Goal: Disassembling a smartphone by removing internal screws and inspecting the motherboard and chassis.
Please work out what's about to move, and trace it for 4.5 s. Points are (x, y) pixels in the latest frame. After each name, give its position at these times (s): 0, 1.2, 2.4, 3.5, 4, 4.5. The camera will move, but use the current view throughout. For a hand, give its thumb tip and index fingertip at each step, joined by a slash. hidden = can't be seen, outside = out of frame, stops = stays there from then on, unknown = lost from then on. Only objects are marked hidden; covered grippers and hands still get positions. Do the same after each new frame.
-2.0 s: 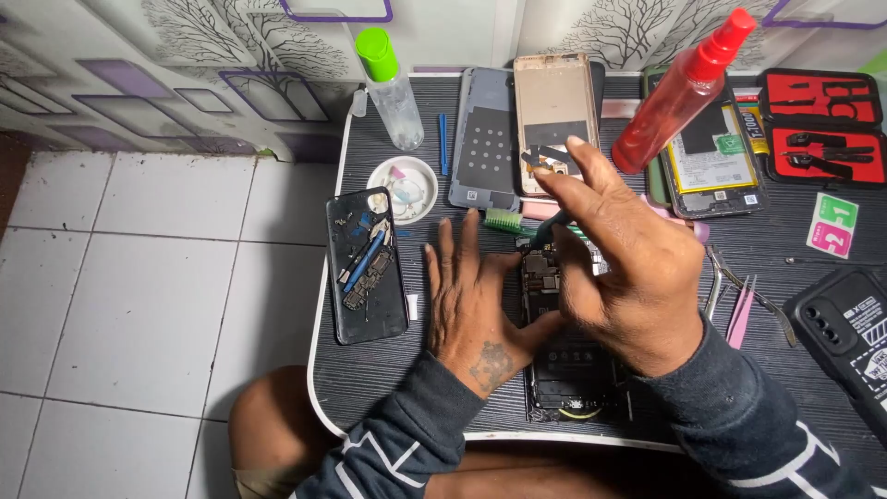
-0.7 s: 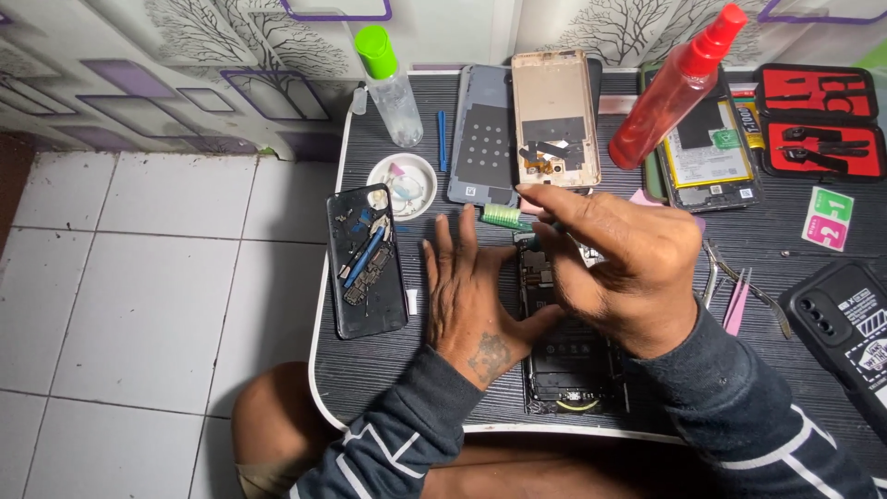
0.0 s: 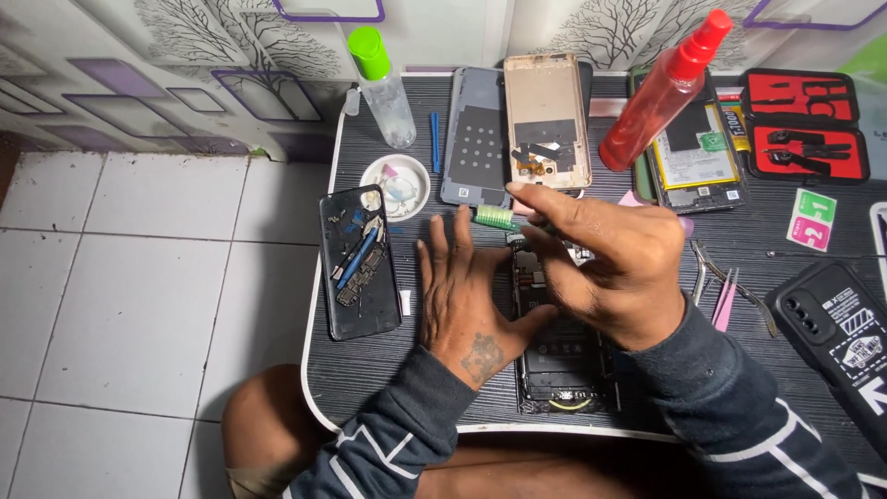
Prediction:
blue precision screwdriver: (538, 226) (547, 226) (627, 209) (524, 254) (571, 241) (598, 241)
left hand: (556, 311)/(508, 265) (552, 311)/(507, 258) (550, 310)/(501, 254) (554, 403)/(536, 402) (426, 328)/(415, 310) (461, 307)/(466, 302)
right hand: (535, 224)/(522, 188) (537, 228)/(528, 167) (635, 193)/(698, 102) (523, 255)/(523, 224) (574, 218)/(617, 143) (612, 213)/(652, 132)

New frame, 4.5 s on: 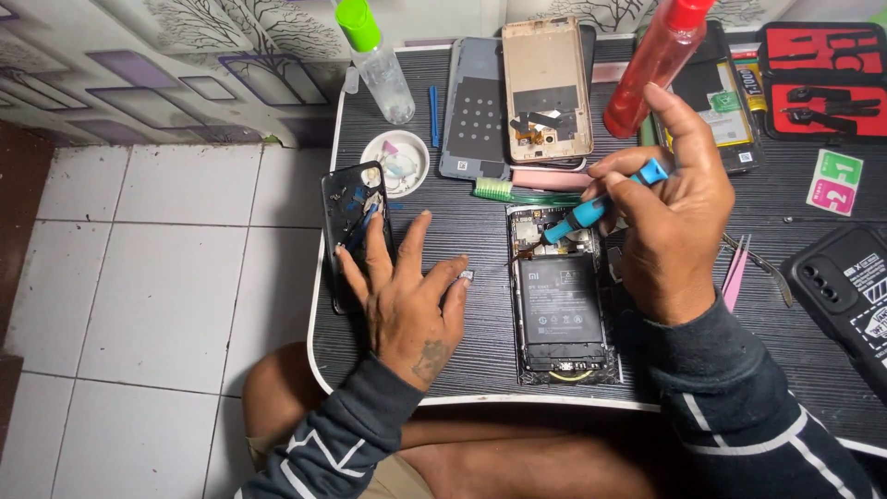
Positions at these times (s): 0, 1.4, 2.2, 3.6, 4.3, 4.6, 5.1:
blue precision screwdriver: (596, 208) (605, 204) (612, 199) (612, 202) (625, 208) stops
small metal bracket: (466, 276) hidden (492, 254) hidden hidden hidden hidden
left hand: (461, 280)/(466, 275) (487, 253)/(489, 253) (475, 232)/(466, 236) (480, 231)/(477, 215) (504, 245)/(504, 191) (505, 251)/(505, 196) (505, 249)/(505, 198)
right hand: (608, 177)/(649, 90) (628, 171)/(662, 90) (637, 165)/(695, 81) (644, 184)/(699, 104) (663, 179)/(730, 97) (665, 178)/(734, 94) (655, 174)/(735, 97)

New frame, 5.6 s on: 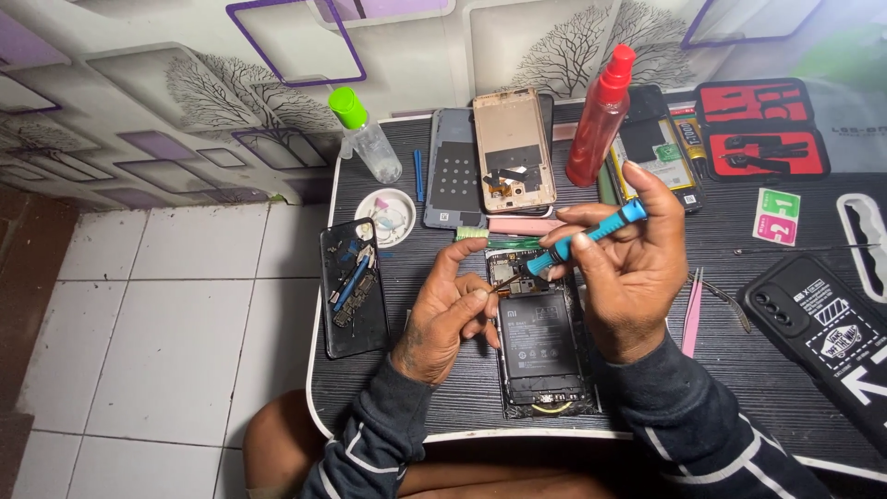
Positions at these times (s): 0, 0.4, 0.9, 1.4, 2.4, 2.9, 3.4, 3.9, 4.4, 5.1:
blue precision screwdriver: (575, 244) (579, 243) (677, 315) (642, 358) (655, 309) (645, 314) (633, 340) (619, 338) (618, 338) (600, 352)
left hand: (488, 293)/(485, 243) (477, 289)/(487, 239) (539, 377)/(548, 343) (547, 380)/(559, 352) (551, 380)/(558, 359) (554, 377)/(554, 355) (548, 379)/(552, 361) stops
right hand: (576, 235)/(630, 172) (586, 231)/(645, 164) (668, 302)/(737, 260) (617, 362)/(662, 327) (651, 297)/(698, 255) (643, 302)/(695, 259) (617, 332)/(657, 296) (602, 332)/(636, 296) (596, 330)/(628, 296) (588, 342)/(608, 317)

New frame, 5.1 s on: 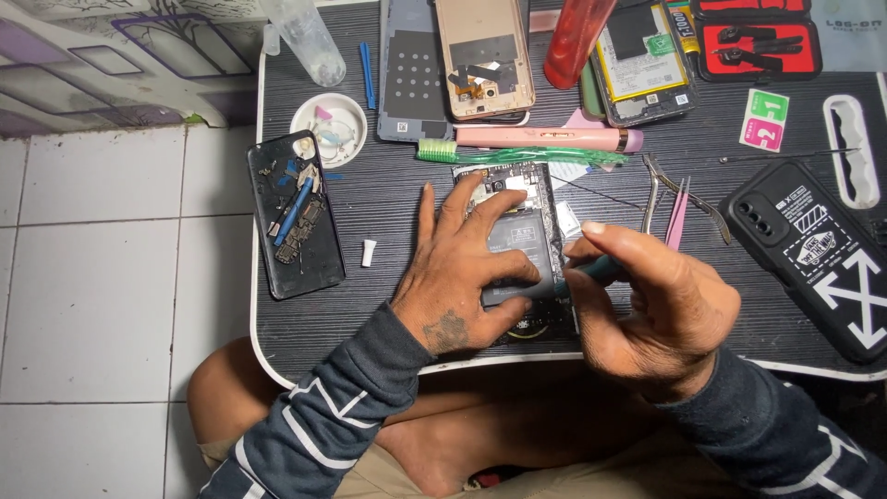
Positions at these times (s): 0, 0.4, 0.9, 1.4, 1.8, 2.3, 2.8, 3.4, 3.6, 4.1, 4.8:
blue precision screwdriver: (588, 272) (580, 271) (573, 302) (577, 306) (566, 303) (574, 313) (588, 299) (570, 310) (577, 294) (587, 297) (587, 299)
right hand: (573, 262)/(600, 230) (569, 263)/(591, 231) (576, 301)/(576, 290) (607, 312)/(579, 278) (593, 317)/(563, 300) (608, 320)/(575, 288) (611, 308)/(589, 270) (603, 321)/(568, 297) (612, 303)/(594, 262) (611, 304)/(584, 266) (589, 295)/(591, 262)

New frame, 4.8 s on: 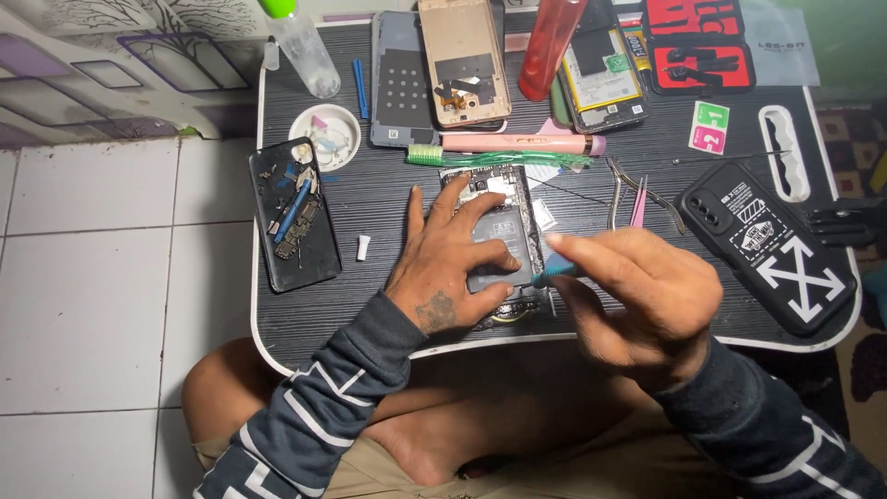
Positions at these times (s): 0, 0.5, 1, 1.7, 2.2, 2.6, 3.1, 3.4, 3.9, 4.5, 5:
blue precision screwdriver: (557, 273) (551, 278) (553, 287) (544, 289) (560, 282) (672, 253) (666, 224) (623, 187) (587, 208) (571, 225) (569, 216)
gold phone back cover: (464, 60) (464, 60) (464, 60) (464, 60) (464, 60) (464, 60) (464, 60) (464, 60) (464, 60) (459, 65) (444, 52)
left hand: (504, 292)/(507, 274) (506, 293)/(509, 275) (507, 291)/(509, 273) (503, 292)/(516, 276) (500, 292)/(515, 289) (507, 289)/(516, 287) (475, 239)/(480, 231) (439, 178)/(446, 166) (456, 49)/(438, 27) (420, 52)/(405, 5) (410, 42)/(398, 20)
right hand: (560, 270)/(559, 239) (558, 267)/(555, 249) (552, 279)/(557, 261) (550, 281)/(534, 254) (549, 271)/(554, 241) (683, 246)/(771, 166) (685, 214)/(730, 167) (645, 209)/(654, 207) (626, 236)/(596, 218) (611, 238)/(583, 223) (586, 212)/(588, 193)

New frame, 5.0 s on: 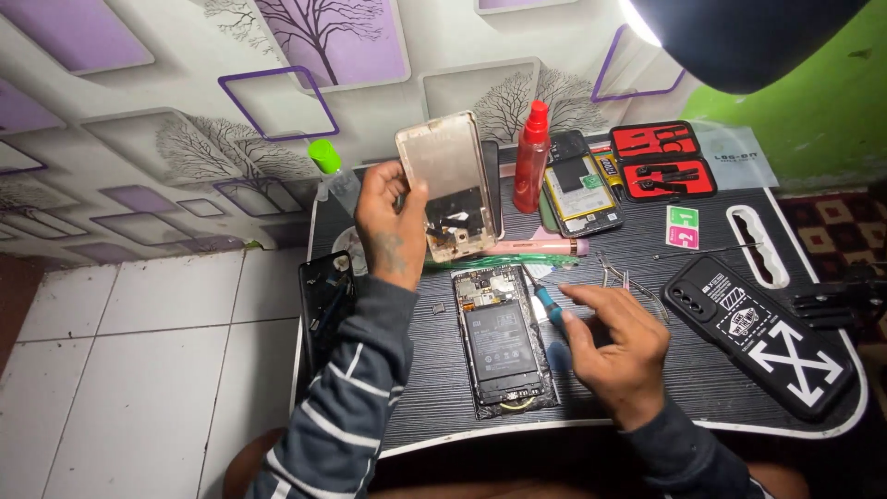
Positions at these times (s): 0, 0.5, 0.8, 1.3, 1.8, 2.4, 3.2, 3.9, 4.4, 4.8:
blue precision screwdriver: (553, 312) hidden hidden hidden hidden (560, 329) hidden hidden hidden hidden
gold phone back cover: (448, 187) (460, 228) (495, 230) (533, 224) (524, 233) (518, 236) (540, 285) (553, 295) (538, 314) (551, 311)
left hand: (421, 184)/(412, 170) (434, 231)/(420, 228) (466, 263)/(448, 235) (469, 261)/(469, 262) (477, 275)/(476, 271) (478, 279)/(468, 265) (453, 283)/(461, 228) (463, 266)/(465, 240) (458, 268)/(467, 251) (470, 279)/(472, 260)
right hand: (568, 308)/(566, 292) (507, 256)/(500, 253) (511, 254)/(508, 254) (505, 270)/(517, 275) (509, 251)/(516, 242) (510, 253)/(510, 241) (538, 273)/(525, 263) (535, 296)/(530, 269) (551, 305)/(522, 285) (562, 317)/(532, 281)

